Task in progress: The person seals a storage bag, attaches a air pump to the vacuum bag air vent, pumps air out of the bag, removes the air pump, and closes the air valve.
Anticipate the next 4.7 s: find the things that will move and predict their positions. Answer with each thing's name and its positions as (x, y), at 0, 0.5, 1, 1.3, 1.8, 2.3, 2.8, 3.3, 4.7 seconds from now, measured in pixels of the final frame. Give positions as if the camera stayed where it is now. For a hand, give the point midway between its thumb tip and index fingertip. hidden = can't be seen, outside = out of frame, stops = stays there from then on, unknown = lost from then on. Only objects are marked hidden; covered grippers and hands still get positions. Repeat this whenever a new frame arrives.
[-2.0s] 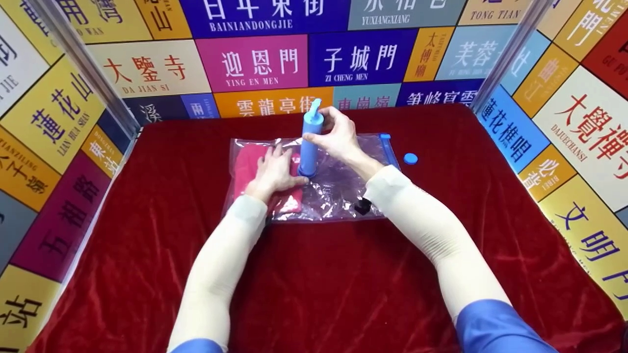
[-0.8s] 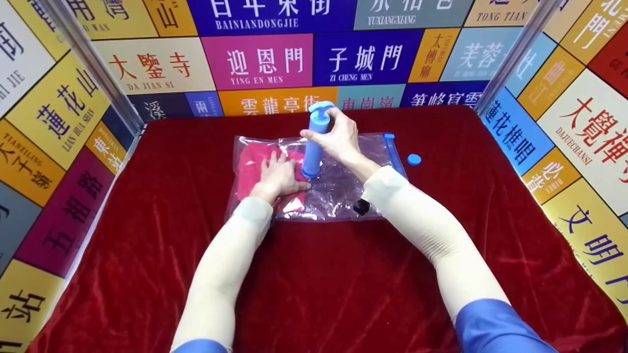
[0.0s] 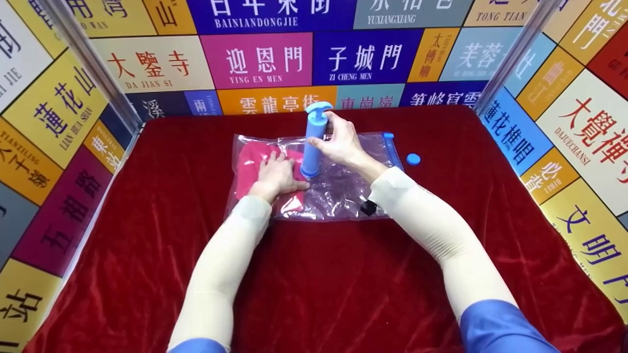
left hand: (308, 168) (309, 170) (309, 169) (309, 172) (308, 171) (308, 170) (322, 143) (321, 131) (325, 133)
right hand: (318, 126) (317, 125) (316, 124) (316, 123) (315, 125) (315, 126) (315, 128) (316, 124) (320, 109)

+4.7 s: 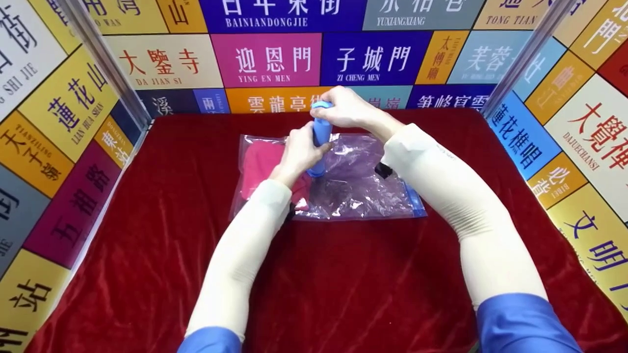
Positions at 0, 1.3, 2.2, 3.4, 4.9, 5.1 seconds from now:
right hand: (328, 109) (333, 50) (336, 33) (325, 50) (325, 101) (325, 103)

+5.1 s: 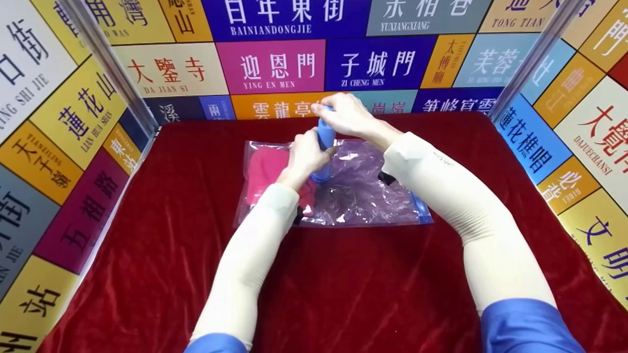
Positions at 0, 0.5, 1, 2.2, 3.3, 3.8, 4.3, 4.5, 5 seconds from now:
right hand: (329, 109) (331, 102) (339, 68) (337, 38) (330, 97) (331, 109) (330, 107) (329, 96) (331, 60)

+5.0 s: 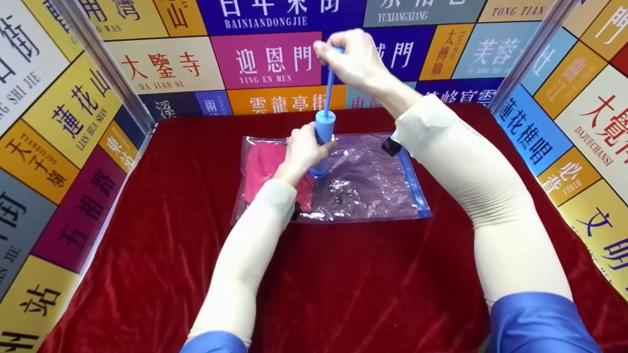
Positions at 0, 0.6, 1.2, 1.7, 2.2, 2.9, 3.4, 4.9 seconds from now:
right hand: (327, 52) (335, 27) (331, 28) (333, 41) (326, 72) (324, 102) (323, 103) (338, 27)

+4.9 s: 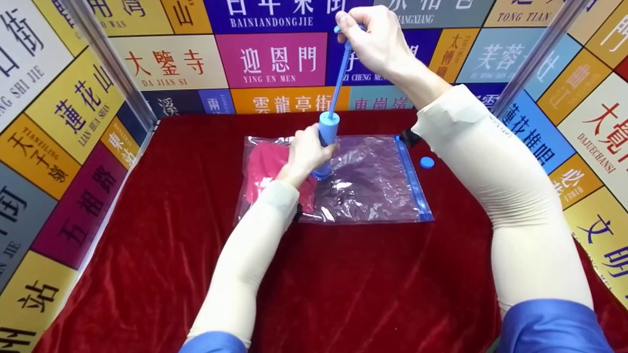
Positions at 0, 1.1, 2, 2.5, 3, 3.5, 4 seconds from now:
right hand: (346, 28) (329, 76) (328, 107) (332, 63) (349, 28) (344, 29) (329, 47)

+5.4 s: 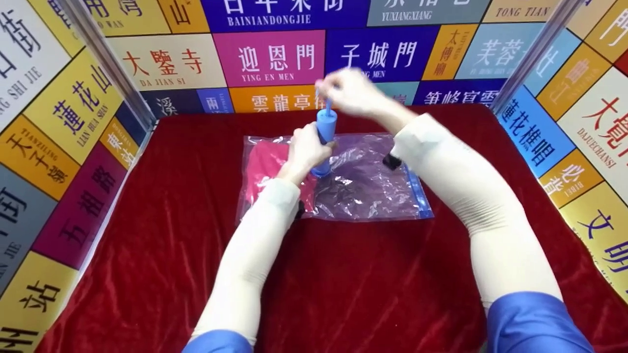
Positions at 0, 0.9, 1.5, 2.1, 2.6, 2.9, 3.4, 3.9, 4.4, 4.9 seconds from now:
right hand: (325, 88) (336, 28) (336, 38) (327, 68) (324, 93) (324, 103) (326, 89) (329, 71) (326, 86) (325, 101)

